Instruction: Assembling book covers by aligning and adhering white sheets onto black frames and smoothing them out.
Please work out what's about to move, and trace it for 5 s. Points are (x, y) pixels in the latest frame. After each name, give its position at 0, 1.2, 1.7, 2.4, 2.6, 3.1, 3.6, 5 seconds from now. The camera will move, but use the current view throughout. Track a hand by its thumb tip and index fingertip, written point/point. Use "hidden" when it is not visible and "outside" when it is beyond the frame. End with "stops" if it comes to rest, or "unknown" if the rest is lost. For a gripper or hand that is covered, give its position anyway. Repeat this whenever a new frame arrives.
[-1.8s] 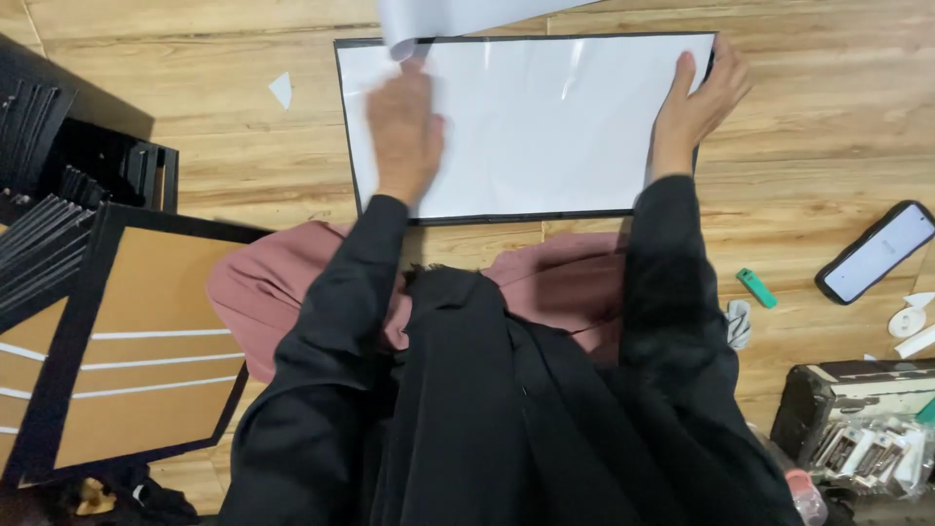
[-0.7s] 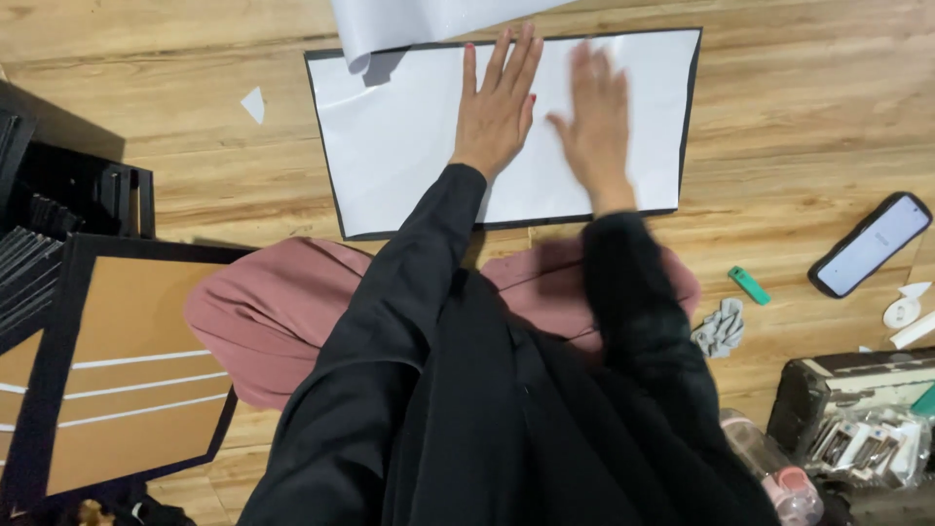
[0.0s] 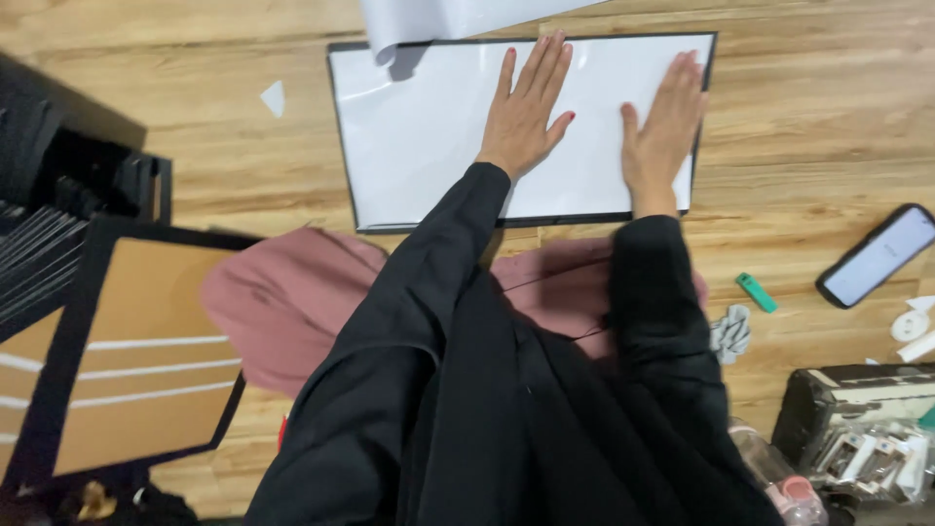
left hand: (575, 109)/(570, 47) (453, 150)/(436, 102) (437, 166)/(410, 126) (549, 114)/(560, 63) (547, 114)/(558, 61) (563, 79)/(570, 23) (570, 75)/(551, 4) (578, 92)/(586, 29)
right hand: (627, 100)/(684, 58) (494, 146)/(526, 110) (574, 163)/(610, 135) (550, 112)/(570, 63) (550, 95)/(572, 43) (553, 119)/(581, 60) (572, 64)/(633, 9) (580, 80)/(604, 23)

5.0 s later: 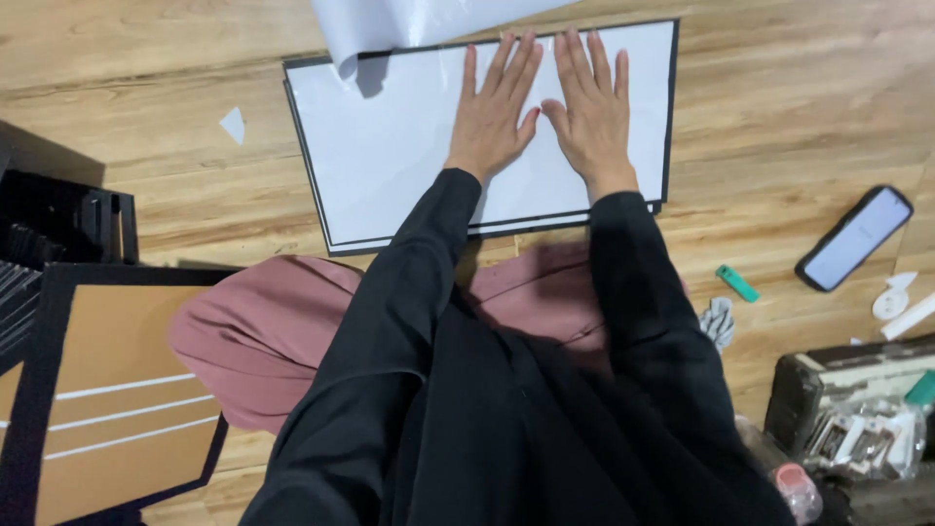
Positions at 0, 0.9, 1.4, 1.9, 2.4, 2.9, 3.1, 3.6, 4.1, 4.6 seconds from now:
black-framed cover with white sheet: (485, 134) (471, 153) (479, 150) (491, 145) stops
crumpled grey cloth: (717, 321) (717, 321) (717, 321) (717, 321) (712, 315) (707, 308) (708, 313) (472, 172) (460, 126) (433, 79)
left hand: (540, 108)/(541, 46) (436, 178)/(414, 123) (345, 161)/(283, 134) (409, 165)/(344, 133) (359, 173)/(315, 144) (440, 199)/(439, 155) (431, 188)/(420, 146) (419, 162)/(396, 111) (403, 152)/(389, 107) (396, 150)/(377, 104)
right hand: (539, 97)/(558, 39) (445, 178)/(480, 123) (622, 157)/(674, 146) (620, 155)/(681, 141) (666, 159)/(699, 137) (701, 310)/(698, 297) (695, 330)/(709, 333) (489, 183)/(470, 173) (461, 141)/(459, 134) (442, 83)/(445, 96)

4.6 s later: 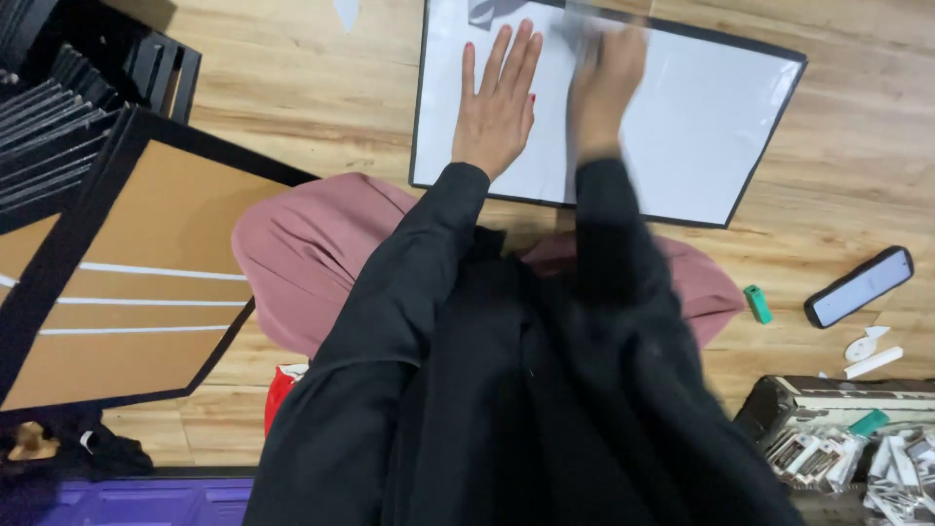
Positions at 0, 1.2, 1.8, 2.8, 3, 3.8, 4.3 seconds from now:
crumpled grey cloth: (581, 26) (592, 186) (687, 57) (649, 148) (685, 32) (638, 103) (592, 152)
left hand: (529, 91)/(538, 34) (549, 100)/(551, 36) (597, 137)/(616, 82) (599, 137)/(619, 81) (598, 140)/(618, 84) (576, 128)/(609, 77) (545, 126)/(559, 71)
right hand: (599, 34)/(595, 48) (609, 195)/(597, 184) (691, 91)/(693, 85) (652, 163)/(655, 139) (683, 71)/(685, 46) (643, 142)/(650, 88) (600, 180)/(600, 140)

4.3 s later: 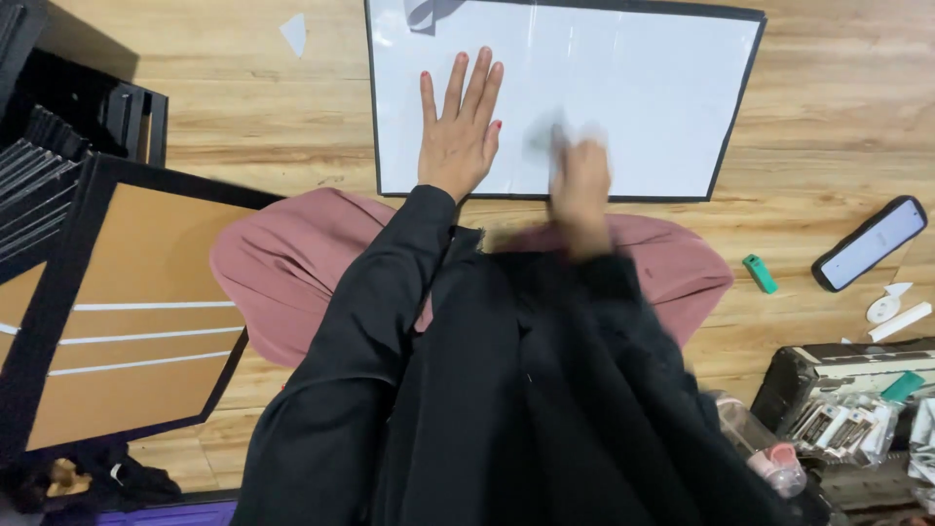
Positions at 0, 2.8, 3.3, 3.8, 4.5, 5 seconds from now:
crumpled grey cloth: (552, 139) (499, 192) (452, 3) (370, 117) (359, 25) outside
right hand: (568, 166)/(561, 126) (514, 202)/(506, 189) (469, 50)/(487, 9) (387, 160)/(368, 125) (383, 31)/(372, 24) outside

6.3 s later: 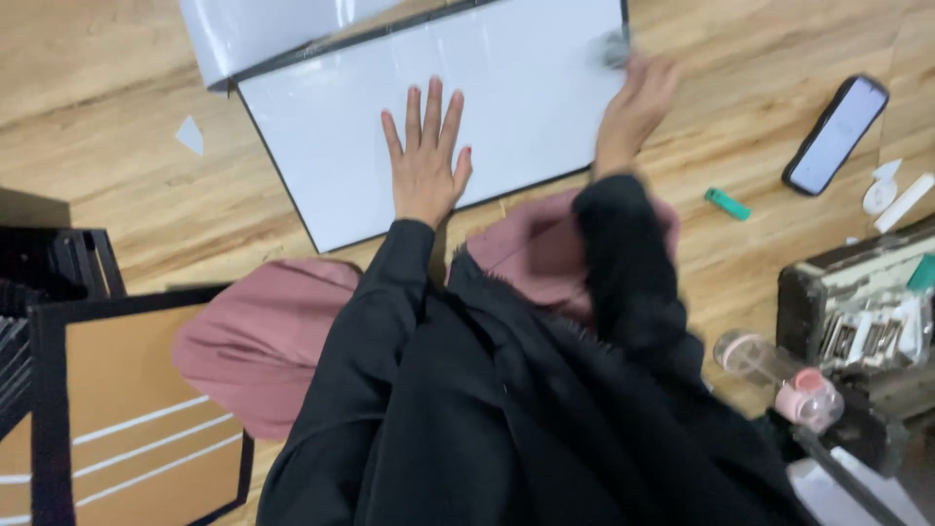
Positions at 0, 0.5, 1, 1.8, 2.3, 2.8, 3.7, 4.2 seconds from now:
crumpled grey cloth: (615, 51) (598, 48) (581, 58) (613, 129) (612, 132) (585, 137) (730, 149) (395, 37)
left hand: (468, 143)/(460, 92) (471, 142)/(464, 89) (544, 127)/(539, 65) (547, 129)/(537, 65) (549, 132)/(541, 69) (549, 129)/(542, 66) (354, 197)/(312, 145) (386, 195)/(336, 128)
right hand: (631, 71)/(621, 65) (618, 58)/(611, 57) (613, 51)/(606, 59) (635, 113)/(617, 116) (633, 115)/(623, 121) (605, 132)/(619, 141) (736, 136)/(741, 132) (395, 78)/(388, 78)

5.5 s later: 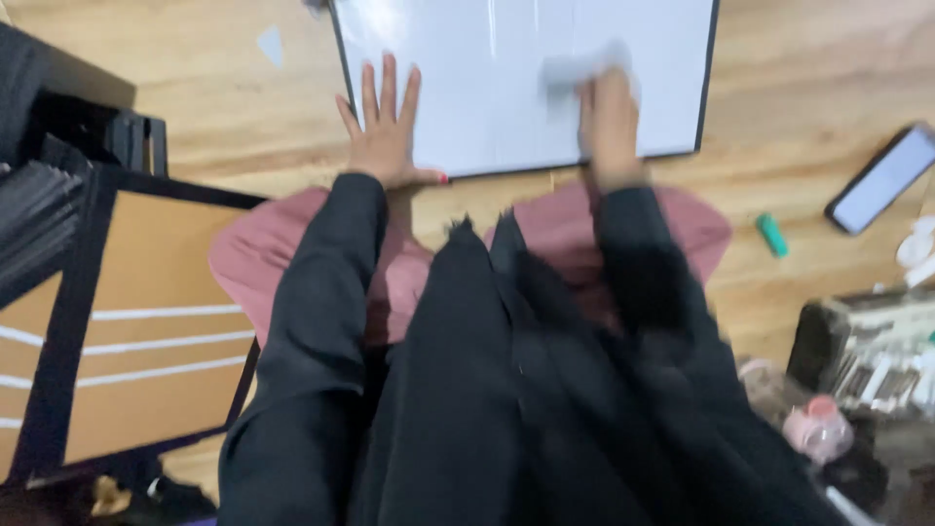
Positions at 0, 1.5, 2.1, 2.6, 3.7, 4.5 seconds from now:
crumpled grey cloth: (581, 73) hidden (428, 235) stops
black-framed brown board with white strips: (158, 329) (163, 344) (36, 454) (472, 63) (534, 87) (534, 87)
left hand: (446, 182)/(413, 70) (132, 450)/(125, 471) outside (205, 95)/(195, 86) outside unknown
right hand: (585, 86)/(588, 93) (223, 191)/(218, 166) (104, 272)/(105, 271) outside outside outside

